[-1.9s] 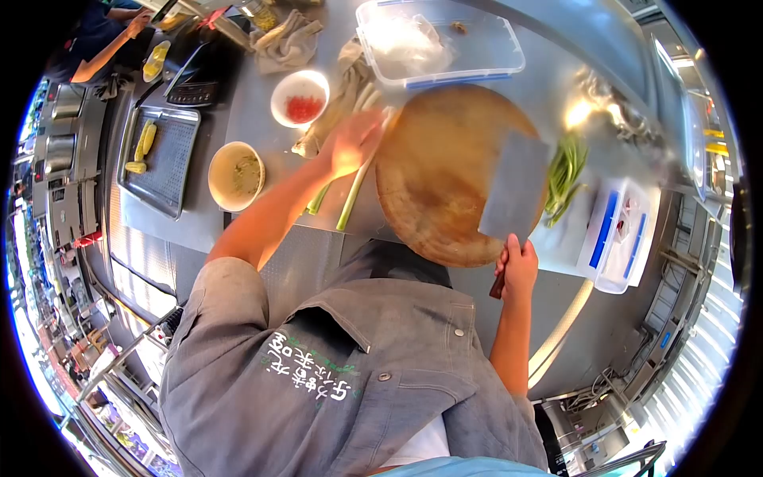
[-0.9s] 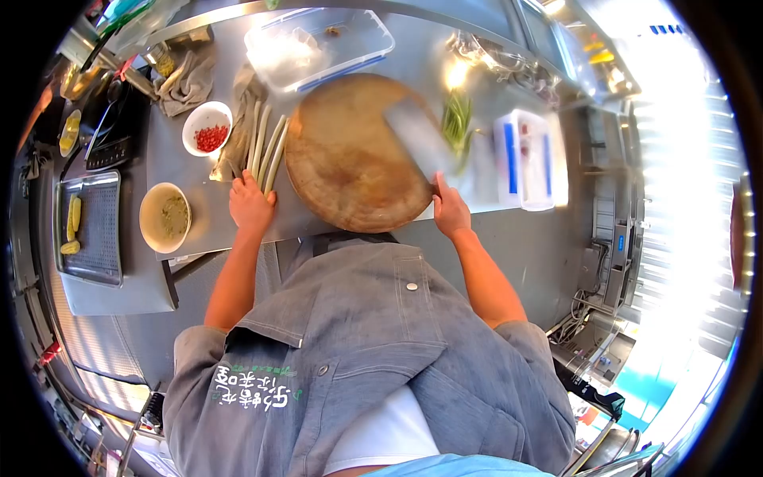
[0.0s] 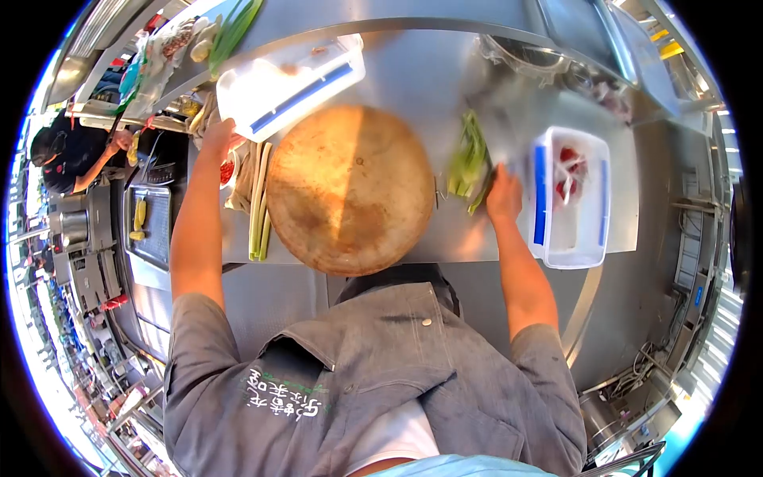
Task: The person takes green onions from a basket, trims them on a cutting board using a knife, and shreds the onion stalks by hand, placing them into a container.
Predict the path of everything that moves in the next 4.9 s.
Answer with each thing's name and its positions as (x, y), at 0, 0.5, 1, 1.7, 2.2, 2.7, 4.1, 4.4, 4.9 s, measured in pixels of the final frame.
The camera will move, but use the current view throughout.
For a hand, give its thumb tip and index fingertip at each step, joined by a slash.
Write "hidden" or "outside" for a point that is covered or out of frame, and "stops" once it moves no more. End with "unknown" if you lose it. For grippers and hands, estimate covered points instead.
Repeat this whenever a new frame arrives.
cleaver with brown handle: (489, 167) (500, 181) stops
large clear plastic container with blue clips: (292, 83) (347, 187) (353, 185) stops
green onion stalk: hidden hidden (250, 204) (147, 262) (229, 303) (262, 303) (312, 236) (308, 236) (271, 280)
bunch of pale green onion stalks: (259, 200) (259, 200) (258, 207) (234, 233) stops
left hand: (232, 121)/(238, 122) (271, 228)/(274, 228) (257, 248)/(252, 250) (153, 276)/(143, 268) (199, 336)/(199, 315) (220, 313)/(226, 309) (280, 218)/(277, 220) (286, 225)/(285, 221) (241, 289)/(233, 258)
right hand: (499, 177)/(501, 161) (487, 203)/(497, 187) (460, 201)/(462, 186) (231, 268)/(215, 255) (261, 285)/(233, 272) (284, 285)/(265, 270) (324, 229)/(303, 195) (307, 240)/(285, 215) (293, 274)/(279, 260)

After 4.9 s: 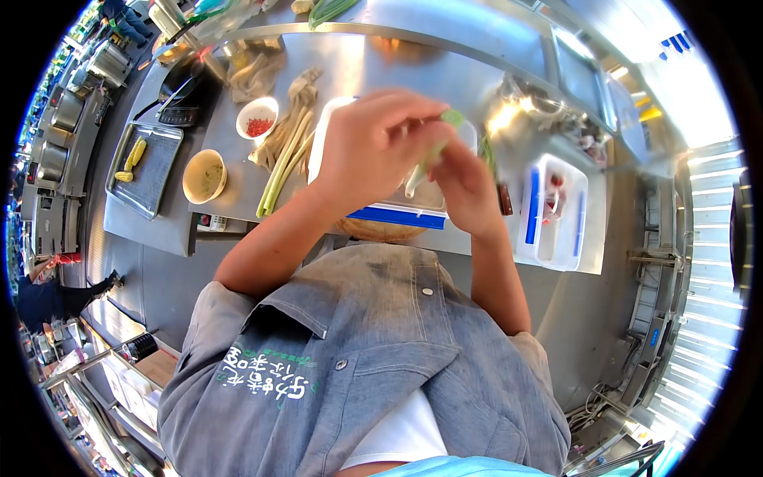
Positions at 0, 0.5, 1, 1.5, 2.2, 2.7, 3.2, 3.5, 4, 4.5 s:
green onion stalk: (432, 149) (423, 143) (440, 150) (491, 146) (511, 168) (467, 166) (441, 166) (440, 169) (455, 175) (455, 186)
left hand: (437, 130)/(436, 108) (409, 97)/(424, 105) (390, 124)/(400, 131) (345, 148)/(341, 147) (428, 154)/(431, 130) (399, 167)/(403, 129) (356, 172)/(358, 148) (360, 170)/(364, 152) (360, 161)/(359, 162) (368, 142)/(361, 142)
right hand: (432, 159)/(417, 150) (431, 151)/(419, 131) (488, 144)/(469, 131) (654, 176)/(623, 147) (609, 194)/(579, 158) (533, 174)/(504, 170) (542, 175)/(511, 173) (520, 171)/(495, 172) (522, 180)/(502, 172) (524, 198)/(496, 185)

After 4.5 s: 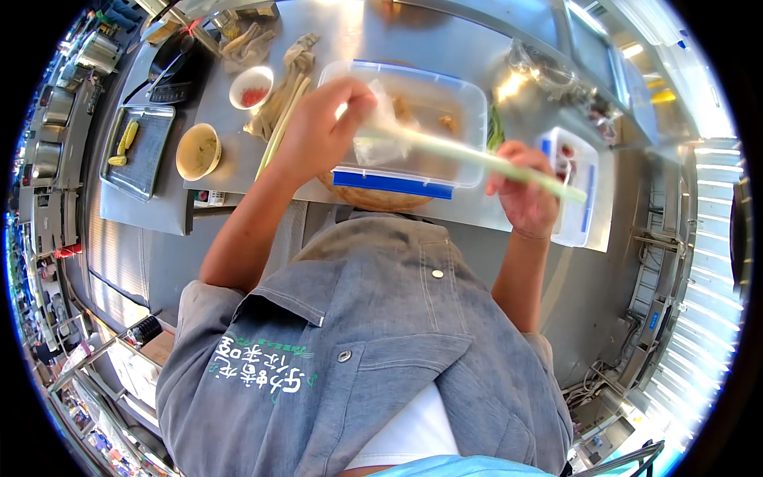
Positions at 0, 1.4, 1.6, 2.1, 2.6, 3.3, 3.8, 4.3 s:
green onion stalk: (471, 155) (500, 164) (496, 169) (419, 138) (474, 141) (482, 192) (458, 175) hidden
bunch of green onion leaves: outside outside outside outside outside outside (354, 13) (274, 121)
left hand: (373, 105)/(364, 104) (366, 107)/(371, 103) (388, 137)/(393, 130) (346, 130)/(344, 126) (380, 150)/(358, 141) outside (359, 9)/(382, 26) (264, 164)/(252, 160)
right hand: (545, 172)/(515, 156) (577, 204)/(577, 198) (550, 191)/(550, 174) (525, 171)/(516, 159) (559, 136)/(541, 125) (554, 195)/(541, 189) (537, 146)/(518, 140) (315, 103)/(309, 99)

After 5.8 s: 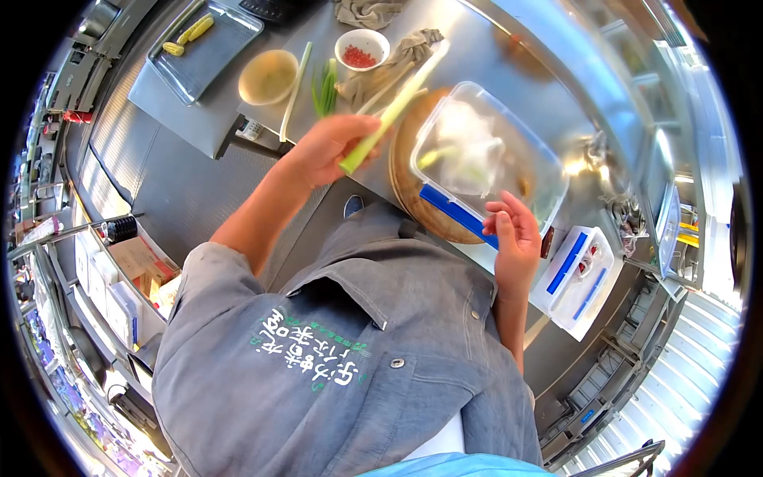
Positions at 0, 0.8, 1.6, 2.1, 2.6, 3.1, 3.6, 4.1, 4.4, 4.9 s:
green onion stalk: (395, 107) (572, 255) (554, 243) (571, 235) (570, 241) (612, 269) (592, 253) (590, 260) (584, 268) (582, 270)
left hand: (384, 120)/(397, 132) (575, 243)/(570, 242) (550, 231)/(550, 238) (545, 213)/(543, 222) (542, 224)/(535, 223) (463, 161)/(455, 156) (590, 262)/(597, 244) (585, 259)/(574, 244) (587, 284)/(595, 262) (586, 282)/(589, 265)
right hand: (494, 212)/(498, 189) (561, 251)/(582, 231) (539, 250)/(555, 222) (593, 266)/(594, 242) (605, 274)/(602, 250) (654, 316)/(656, 292) (616, 282)/(624, 256) (619, 293)/(619, 264) (606, 292)/(606, 272) (603, 299)/(607, 271)

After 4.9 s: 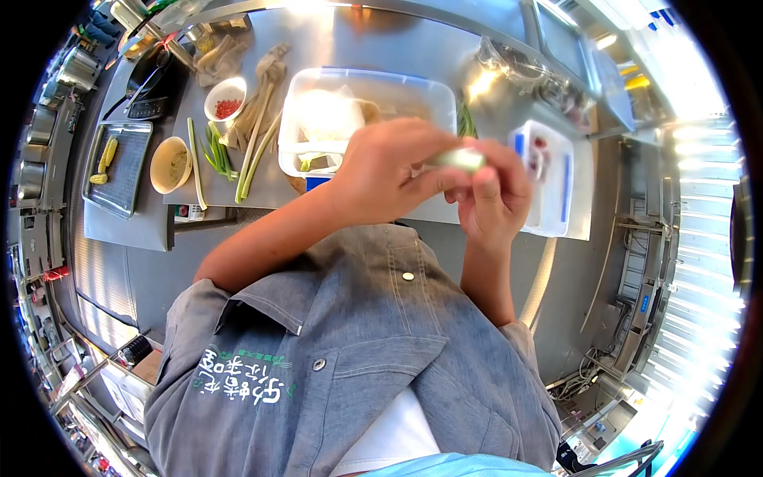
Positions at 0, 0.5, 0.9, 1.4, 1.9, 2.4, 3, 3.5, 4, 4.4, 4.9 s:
green onion stalk: (439, 159) (363, 137) (370, 163) (347, 150) (440, 137) (467, 137) (462, 149) (454, 152) (410, 149) (410, 150) (483, 147)
left hand: (456, 168)/(454, 149) (438, 138)/(433, 136) (444, 163)/(450, 141) (439, 147)/(443, 143) (342, 99)/(341, 109) (336, 127)/(338, 112) (459, 157)/(465, 135) (446, 154)/(449, 140) (421, 148)/(422, 139) (420, 132)/(411, 130) (326, 100)/(320, 102)
right hand: (486, 173)/(474, 140) (452, 156)/(455, 139) (471, 155)/(466, 147) (452, 152)/(463, 143) (549, 157)/(539, 151) (586, 168)/(580, 154) (503, 165)/(499, 141) (497, 167)/(495, 141) (502, 166)/(493, 140) (461, 171)/(465, 142) (589, 206)/(586, 190)

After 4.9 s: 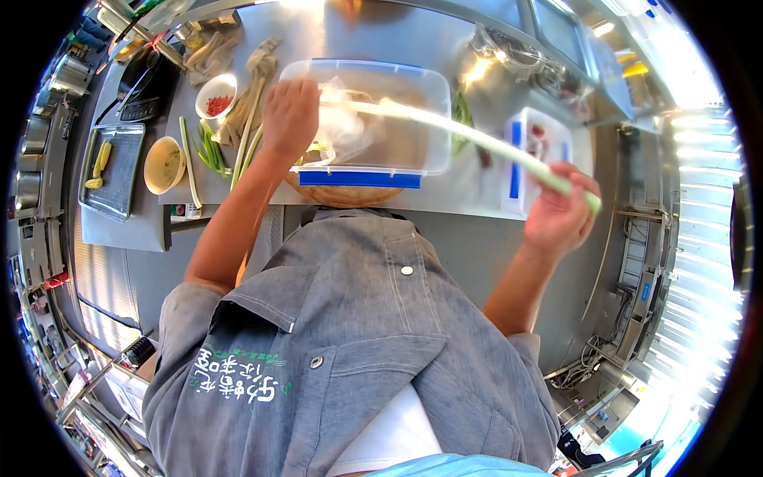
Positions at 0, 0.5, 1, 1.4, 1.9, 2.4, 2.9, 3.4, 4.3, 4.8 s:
green onion stalk: (477, 136) (517, 159) (441, 148) (432, 149) (421, 154) (422, 157) (421, 157) (424, 150) (527, 142) (495, 143)
left hand: (315, 93)/(309, 96) (351, 102)/(347, 86) (408, 156)/(414, 138) (409, 153)/(410, 136) (402, 150)/(398, 145) (412, 163)/(415, 151) (426, 160)/(435, 144) (424, 155)/(427, 144) (336, 133)/(341, 120) (374, 117)/(385, 96)
right hand: (589, 195)/(585, 178) (613, 210)/(609, 192) (531, 156)/(500, 154) (516, 152)/(488, 157) (498, 152)/(477, 160) (490, 160)/(471, 161) (474, 162)/(461, 155) (476, 155)/(461, 148) (604, 192)/(583, 178) (581, 174)/(557, 168)

